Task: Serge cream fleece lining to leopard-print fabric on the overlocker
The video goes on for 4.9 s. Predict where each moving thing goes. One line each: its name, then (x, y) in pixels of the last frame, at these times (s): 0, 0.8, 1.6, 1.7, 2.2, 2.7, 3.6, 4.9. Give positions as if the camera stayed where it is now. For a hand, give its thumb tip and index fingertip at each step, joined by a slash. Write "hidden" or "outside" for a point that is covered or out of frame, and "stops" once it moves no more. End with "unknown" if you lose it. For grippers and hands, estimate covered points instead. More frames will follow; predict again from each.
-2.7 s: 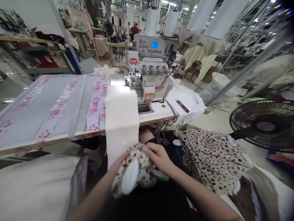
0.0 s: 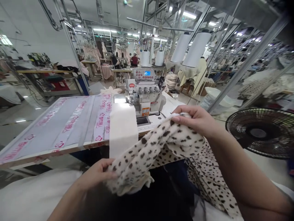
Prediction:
leopard-print fabric piece with white-trimmed ears: (158, 144) (120, 141) (123, 128) (123, 127) (125, 128) (126, 129) (127, 123) (124, 115)
cream fleece lining strip: (123, 128) (123, 128) hidden hidden hidden (142, 149) hidden (134, 145)
left hand: (119, 175)/(125, 170) (129, 106)/(128, 108) (130, 106)/(128, 108) (130, 106)/(128, 108) (129, 105)/(131, 107) (133, 111)/(134, 105) (128, 104)/(126, 106) unknown
right hand: (172, 119)/(172, 122) (140, 151)/(139, 150) (128, 135)/(131, 137) (129, 133)/(130, 136) (130, 132)/(133, 136) (131, 130)/(138, 133) (136, 127)/(144, 130) (133, 111)/(138, 115)

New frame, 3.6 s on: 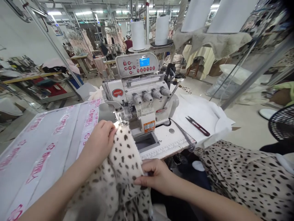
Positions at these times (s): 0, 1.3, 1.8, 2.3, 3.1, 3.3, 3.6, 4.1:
leopard-print fabric piece with white-trimmed ears: (116, 179) (110, 159) (106, 167) (91, 154) (94, 167) (97, 173) (103, 172) (109, 183)
right hand: (134, 184)/(151, 182) (125, 147)/(136, 149) (127, 181)/(124, 175) (125, 191)/(127, 181) outside outside outside outside

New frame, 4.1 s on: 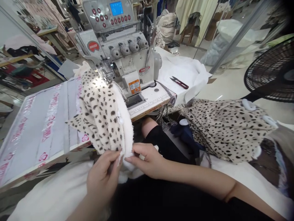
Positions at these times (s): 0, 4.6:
leopard-print fabric piece with white-trimmed ears: (100, 115) (101, 89)
cream fleece lining strip: (127, 138) (126, 119)
left hand: (119, 159)/(122, 156) (103, 93)/(102, 87)
right hand: (128, 160)/(134, 164) (121, 108)/(120, 116)

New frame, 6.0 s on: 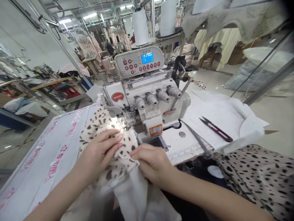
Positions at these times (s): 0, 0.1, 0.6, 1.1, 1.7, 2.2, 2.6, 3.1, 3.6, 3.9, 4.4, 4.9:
leopard-print fabric piece with white-trimmed ears: (109, 147) (108, 148) (109, 134) (108, 133) (107, 133) (105, 134) (101, 138) (103, 137) (103, 139) (101, 129) (102, 135) (100, 131)
cream fleece lining strip: (136, 196) (135, 196) (137, 190) (141, 201) (142, 202) (139, 192) (138, 197) (133, 210) (138, 207) (135, 189) (140, 201) (138, 192)
left hand: (120, 146)/(123, 139) (120, 141)/(123, 136) (116, 148)/(113, 135) (118, 153)/(115, 143) (127, 156)/(129, 155) (112, 167)/(101, 158) (103, 172)/(103, 168) (121, 169)/(118, 157) (122, 164)/(131, 152) (122, 144)/(128, 136) (131, 152)/(131, 148) (129, 144)/(131, 140)
right hand: (141, 159)/(130, 163) (139, 153)/(130, 157) (138, 153)/(136, 141) (126, 172)/(128, 174) (129, 161)/(134, 169) (133, 163)/(141, 171) (134, 168)/(136, 175) (122, 177)/(117, 176) (133, 175)/(132, 181) (130, 157)/(133, 164) (134, 162)/(138, 171) (132, 151)/(137, 159)

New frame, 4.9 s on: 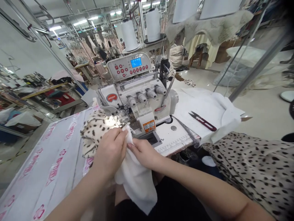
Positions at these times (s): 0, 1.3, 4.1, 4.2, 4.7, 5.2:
leopard-print fabric piece with white-trimmed ears: (99, 129) (100, 132) (110, 154) (112, 149) (115, 154) (110, 146)
cream fleece lining strip: (136, 178) (133, 179) (148, 210) (147, 210) (148, 200) (136, 187)
left hand: (125, 138)/(127, 135) (123, 145)/(126, 142) (100, 164)/(101, 154) (109, 156)/(112, 146) (116, 137)/(118, 129) (105, 131)/(109, 127)
right hand: (129, 145)/(133, 152) (126, 147)/(128, 154) (132, 185)/(139, 186) (132, 186)/(140, 186) (135, 170)/(135, 172) (126, 166)/(132, 153)

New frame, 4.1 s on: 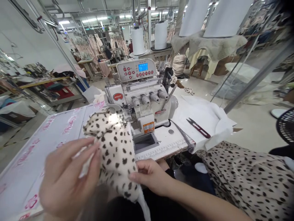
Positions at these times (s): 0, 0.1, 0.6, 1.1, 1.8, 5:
leopard-print fabric piece with white-trimmed ears: (113, 147) (114, 144) (115, 149) (111, 141) (98, 159) (97, 164)
cream fleece lining strip: (143, 201) (143, 200) (143, 194) (132, 181) (137, 189) (120, 214)
left hand: (103, 155)/(107, 145) (112, 149)/(116, 140) (117, 133)/(119, 126) (107, 127)/(111, 124) (113, 214)/(123, 210) unknown
right hand: (130, 178)/(136, 181) (130, 178)/(137, 181) (134, 165)/(133, 167) (126, 161)/(131, 150) (134, 219)/(133, 196) (151, 204)/(142, 216)

